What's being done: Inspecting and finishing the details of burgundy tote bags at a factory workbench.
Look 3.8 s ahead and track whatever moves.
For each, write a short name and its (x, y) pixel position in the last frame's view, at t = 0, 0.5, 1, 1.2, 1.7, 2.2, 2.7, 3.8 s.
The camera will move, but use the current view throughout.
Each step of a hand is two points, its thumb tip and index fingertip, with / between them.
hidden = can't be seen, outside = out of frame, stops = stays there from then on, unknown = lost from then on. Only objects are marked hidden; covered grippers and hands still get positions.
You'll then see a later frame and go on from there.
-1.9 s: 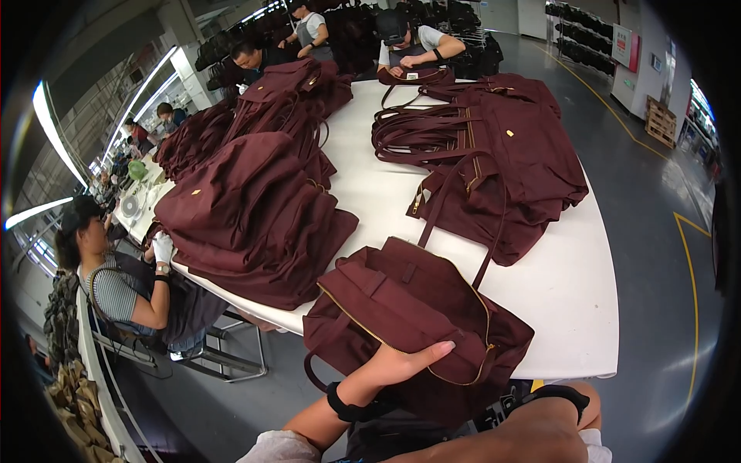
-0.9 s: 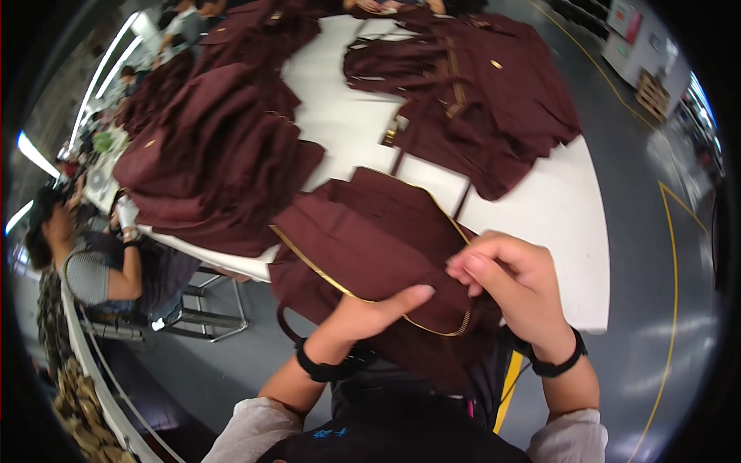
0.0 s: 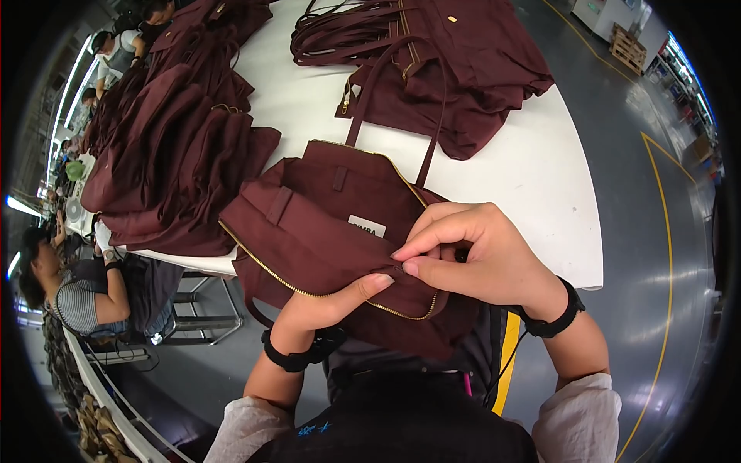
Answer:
left hand: (384, 277)/(385, 258) (388, 281)/(390, 267) (398, 285)/(399, 273) (397, 286)/(397, 274) (394, 287)/(394, 267) (395, 287)/(394, 264) (397, 281)/(395, 269) (397, 275)/(395, 261)
right hand: (415, 267)/(404, 260) (422, 268)/(412, 264) (432, 268)/(422, 265) (431, 272)/(422, 269) (428, 277)/(421, 275) (425, 277)/(420, 272) (425, 276)/(418, 273) (434, 261)/(432, 246)

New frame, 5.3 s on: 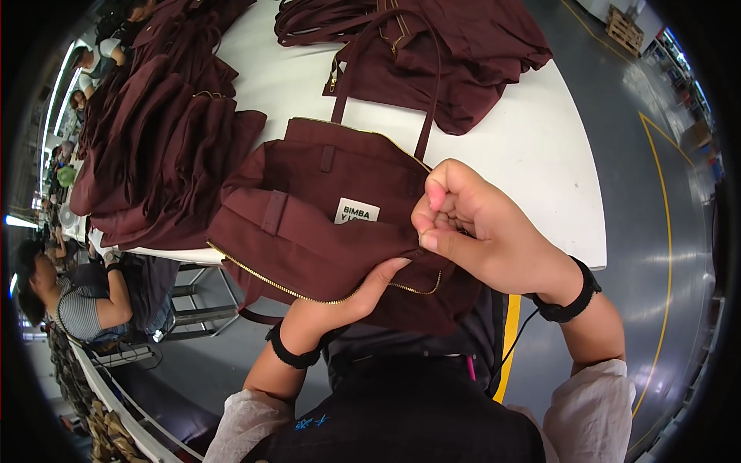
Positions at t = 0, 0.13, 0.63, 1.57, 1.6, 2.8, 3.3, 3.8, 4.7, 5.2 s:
burgundy tote bag with gold zipper: (345, 225) (347, 221) (340, 218) (326, 223) (326, 224) (332, 225) (331, 226) (333, 223) stops
left hand: (400, 261)/(406, 247) (400, 256)/(409, 239) (394, 260)/(397, 244) (391, 240)/(388, 225) (391, 240)/(389, 224) (378, 253)/(380, 233) (379, 257)/(383, 240) (383, 257)/(387, 246) (389, 248)/(394, 239) (390, 249)/(395, 236)
right hand: (425, 240)/(433, 215) (429, 228)/(439, 200) (415, 254)/(406, 240) (402, 210)/(412, 208) (404, 209)/(414, 206) (422, 246)/(416, 235) (406, 257)/(408, 246) (407, 260)/(410, 250) (409, 251)/(414, 239) (409, 252)/(412, 239)

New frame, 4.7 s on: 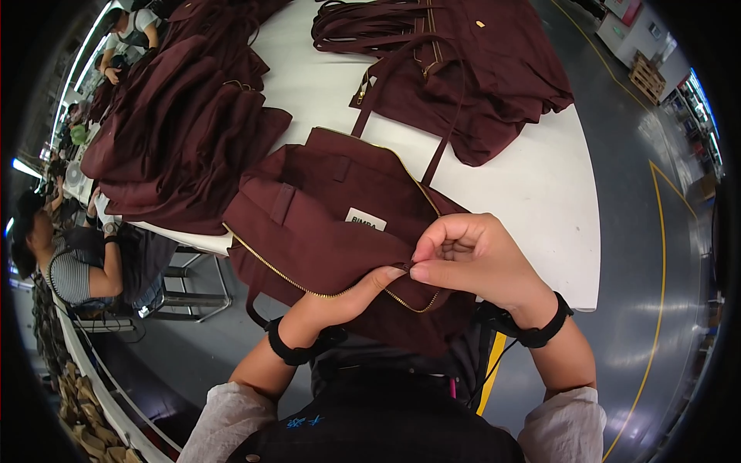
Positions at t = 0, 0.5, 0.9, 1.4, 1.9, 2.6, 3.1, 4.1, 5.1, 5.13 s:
left hand: (396, 268)/(401, 260) (396, 269)/(402, 258) (398, 270)/(404, 261) (397, 270)/(401, 259) (393, 273)/(395, 258) (393, 291)/(397, 278) (393, 286)/(395, 273) (401, 273)/(403, 255) stops
right hand: (415, 273)/(422, 263) (415, 275)/(419, 263) (412, 274)/(418, 263) (418, 257)/(418, 257) (421, 268)/(422, 263) (431, 278)/(427, 275) (425, 278)/(421, 273) (437, 255)/(429, 256) stops

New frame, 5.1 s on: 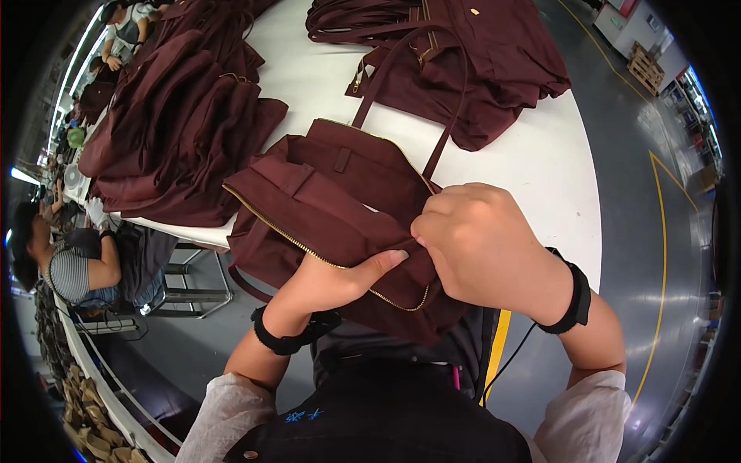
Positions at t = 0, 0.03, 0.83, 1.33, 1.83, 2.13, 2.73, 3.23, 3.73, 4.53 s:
burgundy tote bag with gold zipper: (350, 227) (350, 227) (335, 219) (323, 229) (326, 233) (326, 227) (347, 218) (347, 221) (345, 223) (347, 229)
left hand: (399, 258)/(400, 238) (399, 258)/(400, 238) (395, 260)/(395, 241) (404, 253)/(404, 234) (407, 252)/(407, 233) (409, 251)/(411, 233) (389, 247)/(389, 226) (386, 256)/(387, 235) (390, 261)/(390, 245) (387, 276)/(386, 253)
right hand: (437, 239)/(431, 238) (436, 239)/(429, 238) (434, 245)/(429, 245) (435, 240)/(433, 239) (439, 237)/(434, 237) (436, 237)/(435, 239) (422, 224)/(418, 221) (422, 243)/(417, 235) (423, 251)/(420, 246) (428, 262)/(422, 262)

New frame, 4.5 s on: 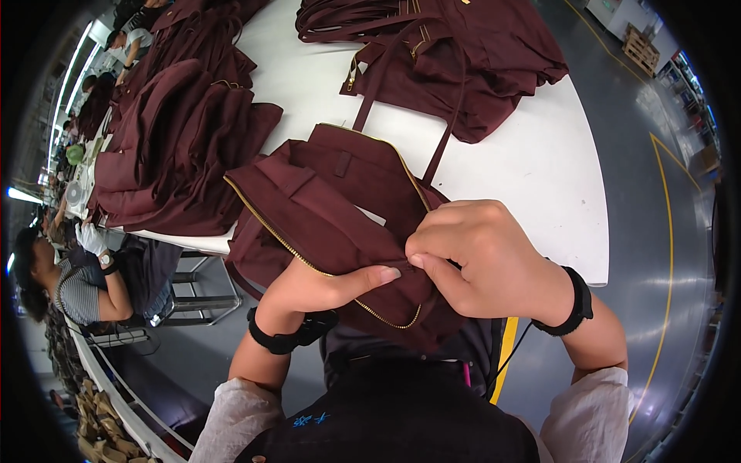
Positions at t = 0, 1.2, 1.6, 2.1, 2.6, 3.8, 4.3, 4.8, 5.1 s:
burgundy tote bag with gold zipper: (347, 229) (440, 197) (436, 200) (433, 201) (412, 187) (425, 194) (424, 197) stops
left hand: (391, 275)/(389, 251) (381, 256)/(432, 201) (417, 263)/(448, 206) (402, 293)/(368, 262) (400, 245)/(381, 200) (400, 248)/(390, 208) (400, 249)/(393, 216) (396, 251)/(395, 224) (406, 249)/(392, 216)
right hand: (432, 258)/(426, 259) (533, 267)/(542, 228) (458, 275)/(428, 216) (427, 244)/(405, 215) (419, 238)/(400, 190) (423, 237)/(423, 216) (425, 231)/(421, 215) (422, 236)/(420, 219) (426, 242)/(421, 235)

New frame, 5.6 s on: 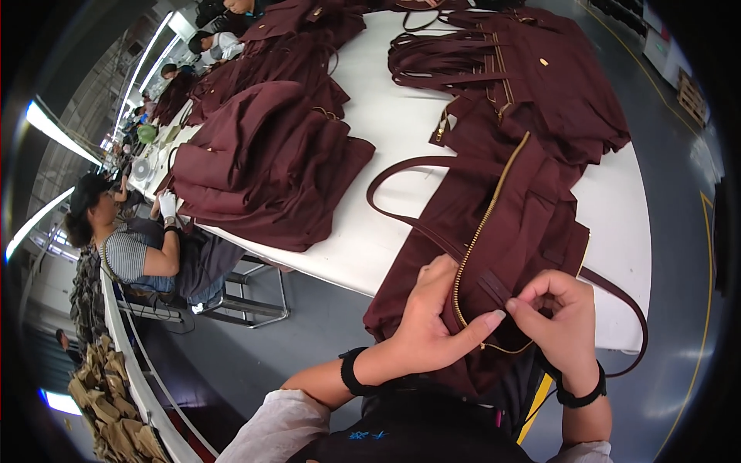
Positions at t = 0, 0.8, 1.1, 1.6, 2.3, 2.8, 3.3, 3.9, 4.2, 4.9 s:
left hand: (490, 313)/(482, 275) (455, 263)/(468, 254) (458, 273)/(467, 257) (462, 283)/(468, 266) (487, 299)/(485, 278) (495, 301)/(492, 289) (475, 282)/(482, 272) (464, 268)/(484, 269) (470, 268)/(486, 268) (464, 277)/(481, 276)
right hand: (510, 304)/(519, 304) (487, 295)/(484, 290) (487, 297)/(486, 294) (489, 301)/(491, 300) (507, 305)/(502, 303) (514, 303)/(512, 305) (498, 303)/(506, 300) (494, 296)/(501, 291) (500, 309)/(502, 293) (498, 303)/(500, 290)

